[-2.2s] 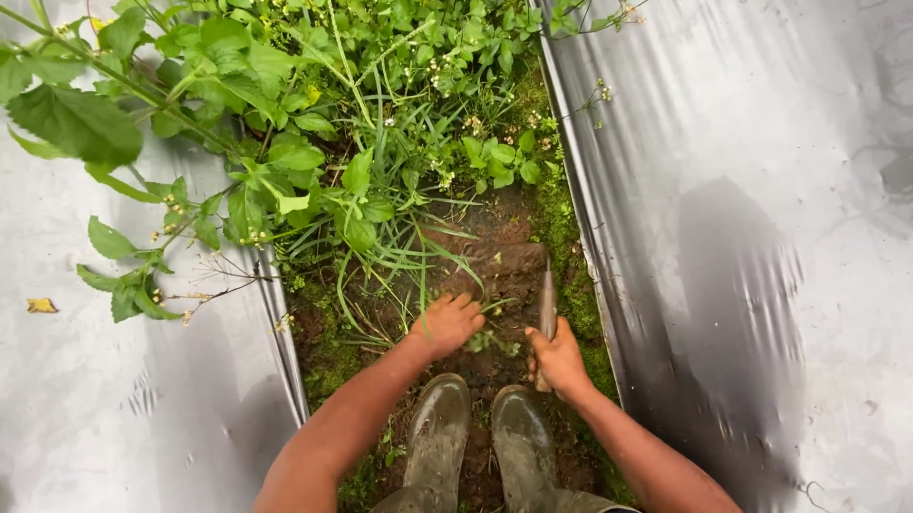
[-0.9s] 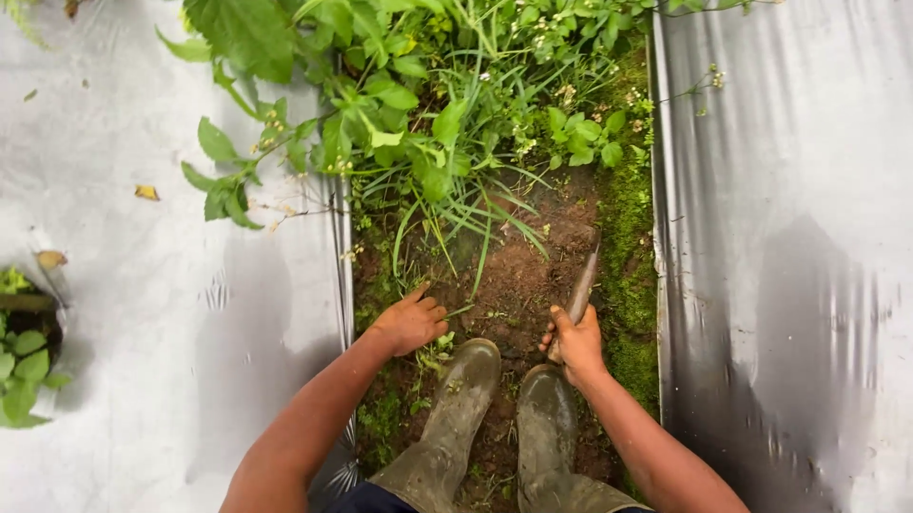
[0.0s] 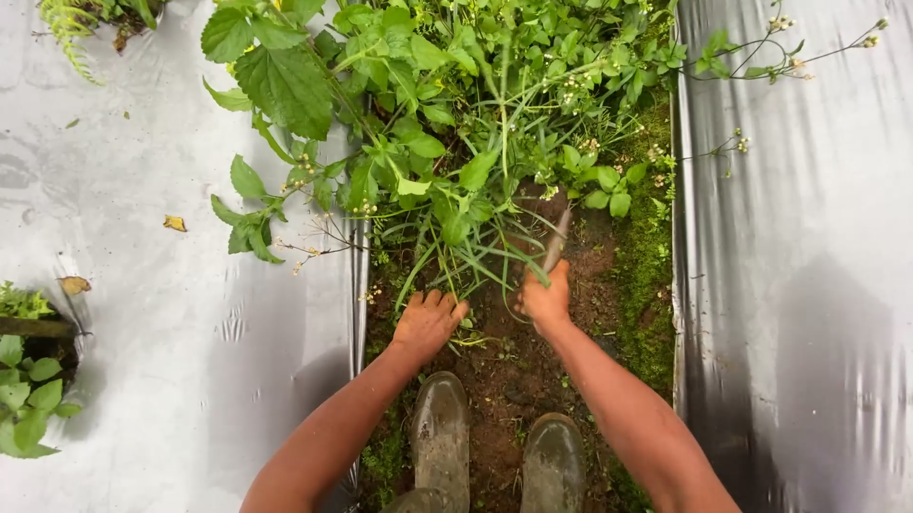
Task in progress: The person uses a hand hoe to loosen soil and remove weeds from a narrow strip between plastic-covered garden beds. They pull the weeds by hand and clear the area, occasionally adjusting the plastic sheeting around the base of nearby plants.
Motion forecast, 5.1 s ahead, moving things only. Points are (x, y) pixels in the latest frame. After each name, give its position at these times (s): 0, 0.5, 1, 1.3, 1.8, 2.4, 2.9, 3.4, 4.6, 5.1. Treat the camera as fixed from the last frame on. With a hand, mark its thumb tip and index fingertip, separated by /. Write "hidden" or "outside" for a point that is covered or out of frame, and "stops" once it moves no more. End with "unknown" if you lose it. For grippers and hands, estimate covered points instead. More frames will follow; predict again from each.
hand hoe with wooden handle: (556, 235) (548, 230) (534, 221) (535, 224) (542, 282) (527, 229) (533, 282) (514, 213) stops
bunch of grassy weeds: (482, 235) (482, 235) (482, 235) (482, 235) (482, 235) (482, 235) (438, 258) (420, 268) stops
left hand: (439, 325)/(458, 307) (435, 327)/(454, 306) (433, 327)/(447, 308) (430, 329)/(445, 310) (429, 328)/(445, 306) (443, 319)/(484, 293) (419, 288)/(431, 275) (421, 314)/(421, 309) stops
right hand: (532, 272)/(541, 270) (519, 262)/(527, 264) (533, 244)/(510, 265) (533, 251)/(508, 270) (516, 306)/(533, 299) (507, 279)/(512, 272) (513, 332)/(523, 324) (496, 254)/(508, 256) (497, 271)/(511, 266) (495, 262)/(511, 258)

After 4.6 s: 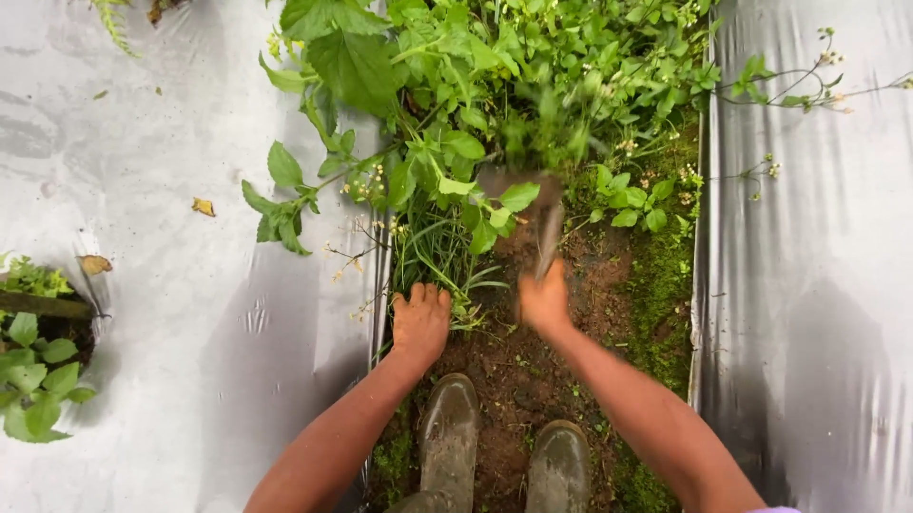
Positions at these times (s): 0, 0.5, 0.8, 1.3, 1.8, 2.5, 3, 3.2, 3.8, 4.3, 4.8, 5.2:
hand hoe with wooden handle: (548, 218) (541, 222) (550, 192) (562, 192) (538, 198) (533, 267) (578, 252) (531, 295) (516, 281) (538, 303) (600, 298) (617, 265)
bunch of grassy weeds: (439, 268) (439, 269) (438, 270) (438, 272) (438, 274) (448, 280) (449, 294) (440, 321) (422, 277) (451, 364) (493, 330) (485, 352)
left hand: (440, 317)/(437, 304) (437, 320)/(437, 307) (438, 320)/(437, 304) (437, 322)/(437, 304) (437, 325)/(438, 306) (440, 323)/(467, 293) (444, 323)/(441, 324) (434, 357)/(429, 363) (420, 298)/(418, 294) (441, 392)/(439, 394) (479, 333)/(490, 325) (468, 383)/(477, 374)
right hand: (523, 278)/(535, 273) (520, 269)/(535, 266) (519, 246)/(531, 248) (525, 248)/(534, 247) (513, 256)/(524, 253) (510, 324)/(522, 316) (542, 304)/(551, 302) (521, 348)/(530, 345) (500, 336)/(508, 332) (523, 359)/(532, 354) (568, 353)/(575, 350) (581, 310)/(590, 309)

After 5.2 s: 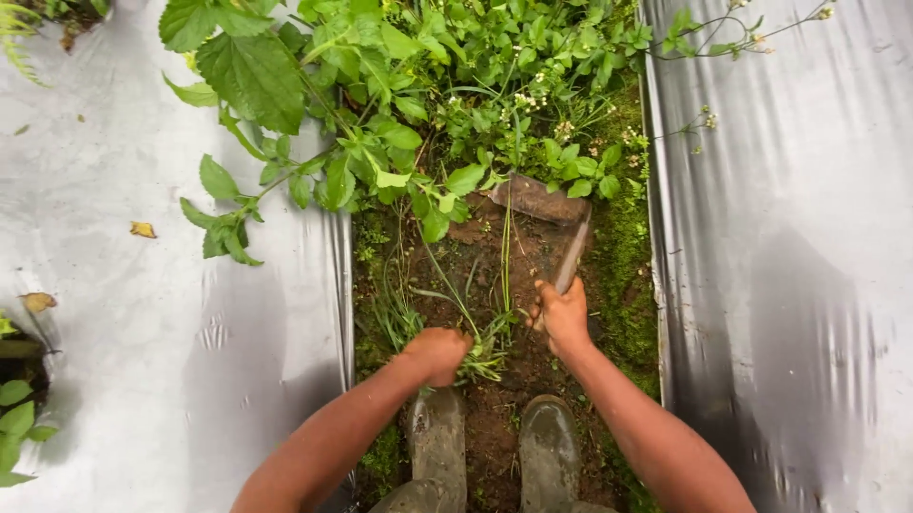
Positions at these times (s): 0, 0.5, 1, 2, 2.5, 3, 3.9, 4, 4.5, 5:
hand hoe with wooden handle: (571, 232) (535, 235) (560, 241) (577, 267) (520, 267) (547, 239) (530, 308) (560, 302) (600, 323) (598, 319)
bunch of grassy weeds: (449, 335) (343, 277) (421, 307) (466, 310) (443, 313) (440, 321) (450, 330) (459, 331) (487, 354) (431, 342)
left hand: (444, 369)/(453, 359) (376, 277)/(377, 254) (423, 344)/(436, 312) (459, 316)/(463, 317) (435, 343)/(452, 313) (441, 349)/(454, 335) (447, 354)/(464, 334) (457, 358)/(474, 341) (485, 385)/(498, 378) (428, 371)/(439, 352)
right hand: (541, 281)/(551, 279) (517, 286)/(525, 281) (539, 290)/(548, 288) (559, 318)/(568, 315) (542, 330)/(546, 319) (533, 288)/(545, 281) (563, 362)/(564, 347) (589, 365)/(589, 353) (583, 384)/(601, 372) (549, 360)/(549, 360)

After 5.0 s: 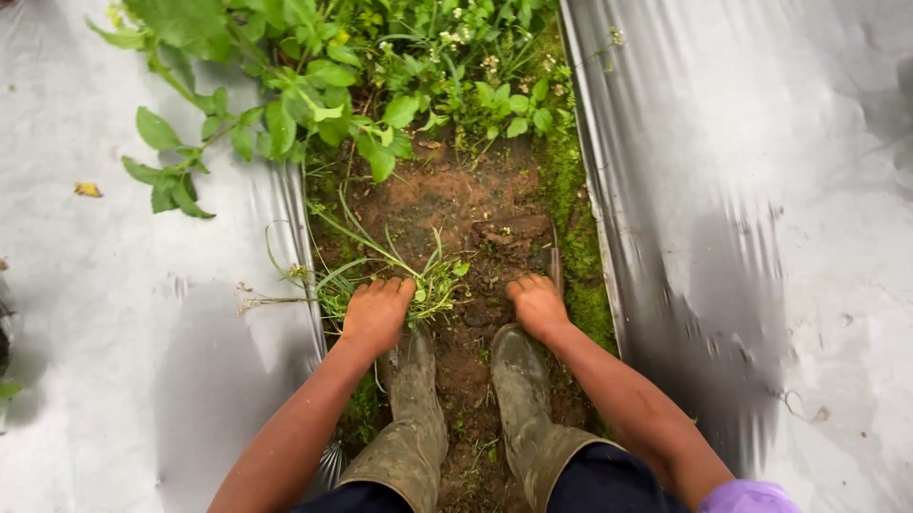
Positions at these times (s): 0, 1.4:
bunch of grassy weeds: (395, 288) (466, 236)
left hand: (396, 316)/(404, 296) (485, 280)/(436, 233)
right hand: (511, 296)/(511, 296) (492, 251)/(493, 251)

